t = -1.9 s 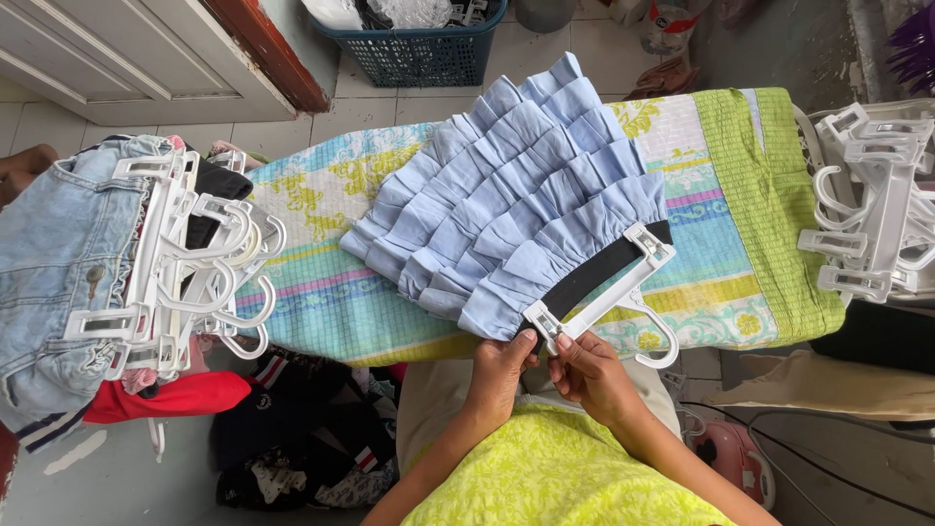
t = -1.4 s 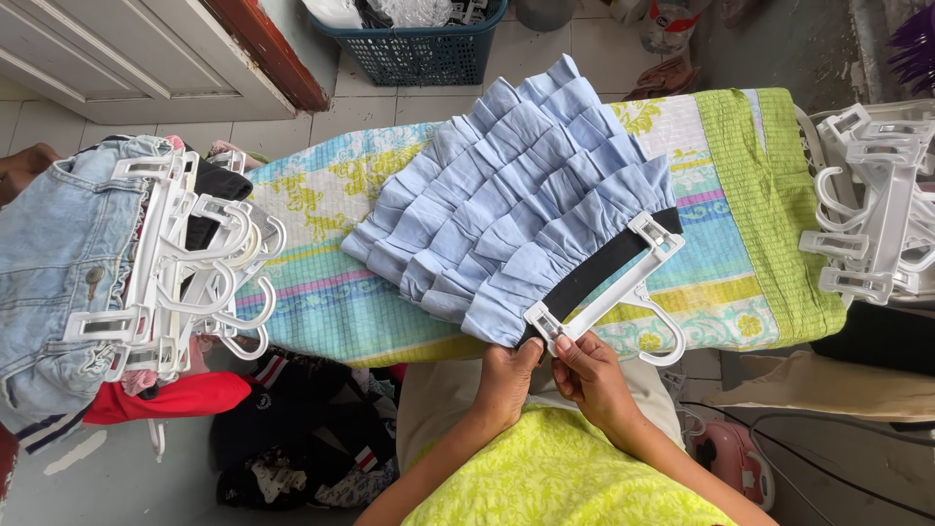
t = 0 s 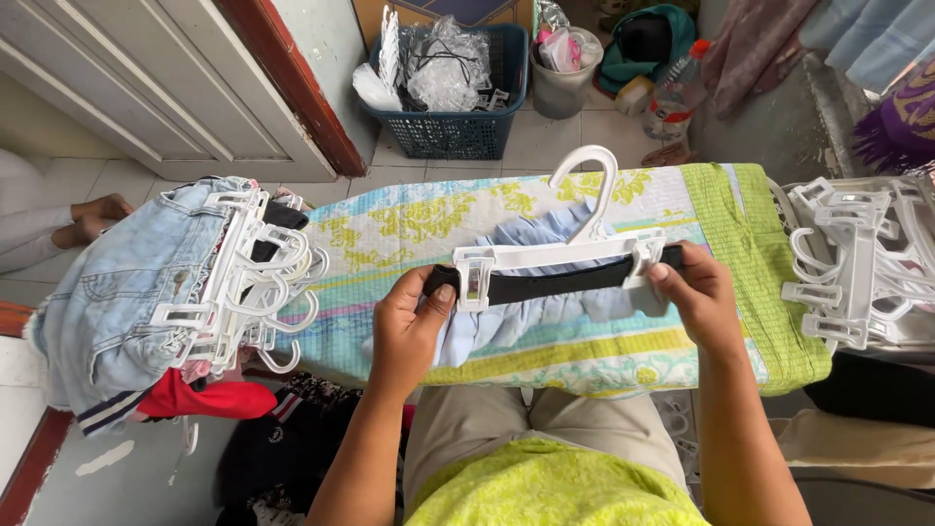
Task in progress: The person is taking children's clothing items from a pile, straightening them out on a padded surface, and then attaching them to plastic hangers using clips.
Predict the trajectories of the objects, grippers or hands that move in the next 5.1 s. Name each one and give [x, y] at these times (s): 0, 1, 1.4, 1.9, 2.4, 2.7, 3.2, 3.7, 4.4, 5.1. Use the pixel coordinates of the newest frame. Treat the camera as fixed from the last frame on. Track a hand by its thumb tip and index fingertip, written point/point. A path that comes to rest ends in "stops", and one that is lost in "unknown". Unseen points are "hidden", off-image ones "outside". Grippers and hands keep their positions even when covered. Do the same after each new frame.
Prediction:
light blue ruffled skirt: [548, 292] [538, 360] [534, 359] [531, 358] [530, 361] [529, 358] [537, 348] [518, 351] stops
white plastic clip hanger: [567, 251] [552, 291] [546, 288] [553, 288] [552, 290] [558, 286] [559, 283] [555, 289] stops
left hand: [449, 286]/[458, 280] [467, 318]/[472, 318] [467, 318]/[472, 319] [467, 320]/[469, 318] [467, 315]/[469, 317] [468, 311]/[472, 314] [466, 292]/[466, 289] [596, 315]/[586, 300] [601, 310]/[592, 306] [602, 301]/[590, 299]
right hand: [653, 267]/[655, 275] [639, 304]/[630, 299] [629, 295]/[632, 282] [476, 295]/[477, 292] [475, 292]/[477, 294] [502, 281]/[497, 267] [634, 284]/[624, 276] [629, 288]/[617, 283] stops

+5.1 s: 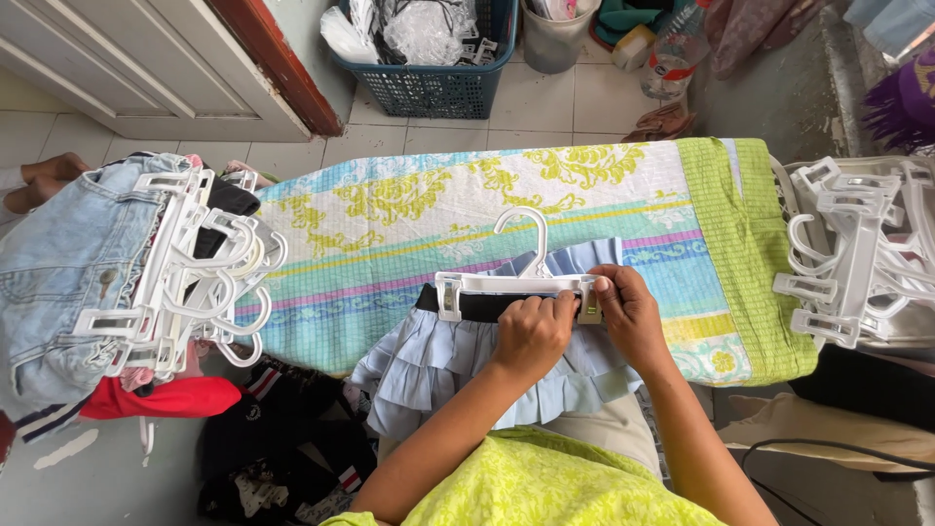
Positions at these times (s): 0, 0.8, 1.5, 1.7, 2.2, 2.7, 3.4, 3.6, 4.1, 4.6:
light blue ruffled skirt: [489, 348] [494, 355] [499, 354] [496, 357] [506, 357] [516, 356] [657, 444] [748, 504] outside outside
white plastic clip hanger: [526, 283] [519, 283] [526, 282] [527, 280] [528, 286] [549, 280] [752, 392] [886, 483] outside outside
left hand: [576, 298]/[563, 295] [441, 302]/[441, 306] [434, 299]/[440, 309] [435, 299]/[440, 305] [432, 303]/[438, 308] [456, 341]/[446, 314] [540, 392]/[553, 355] [602, 449]/[611, 415] [673, 455]/[658, 438] [610, 332]/[611, 327]
right hand: [602, 277]/[590, 275] [557, 275]/[554, 260] [444, 285]/[445, 284] [451, 284]/[449, 274] [602, 292]/[601, 275] [631, 275]/[624, 267] [879, 457]/[839, 422] outside outside outside

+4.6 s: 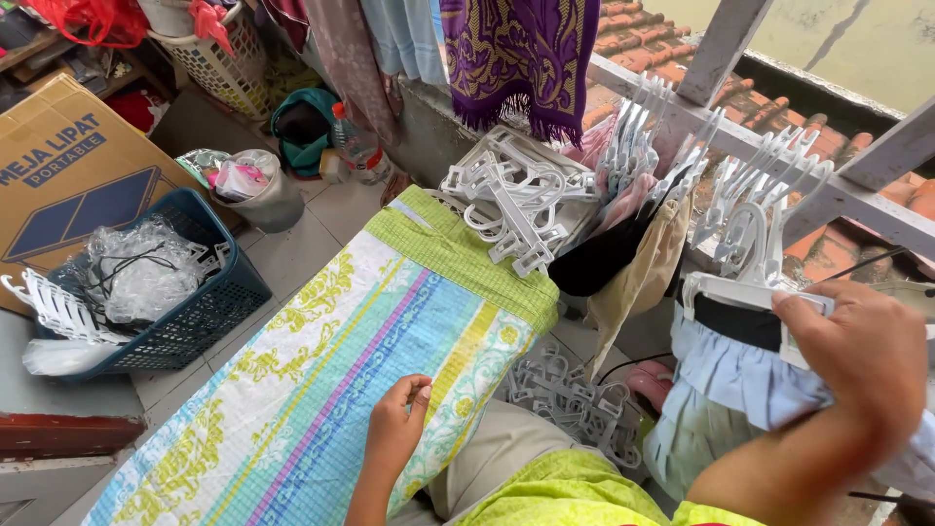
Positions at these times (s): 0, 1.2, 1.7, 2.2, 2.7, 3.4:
light blue ruffled skirt: [745, 387] [649, 329] [647, 297] [655, 289] [629, 288] [598, 349]
white plastic clip hanger: [752, 292] [711, 235] [712, 193] [699, 171] [673, 189] hidden
left hand: [429, 390]/[432, 383] [426, 401]/[430, 394] [425, 402]/[428, 394] [425, 403]/[428, 396] [426, 402]/[429, 395] [426, 452]/[424, 449]
right hand: [786, 294]/[804, 302] [709, 242]/[726, 264] [709, 194]/[721, 214] [684, 173]/[702, 191] [643, 216]/[691, 206] [436, 315]/[437, 285]

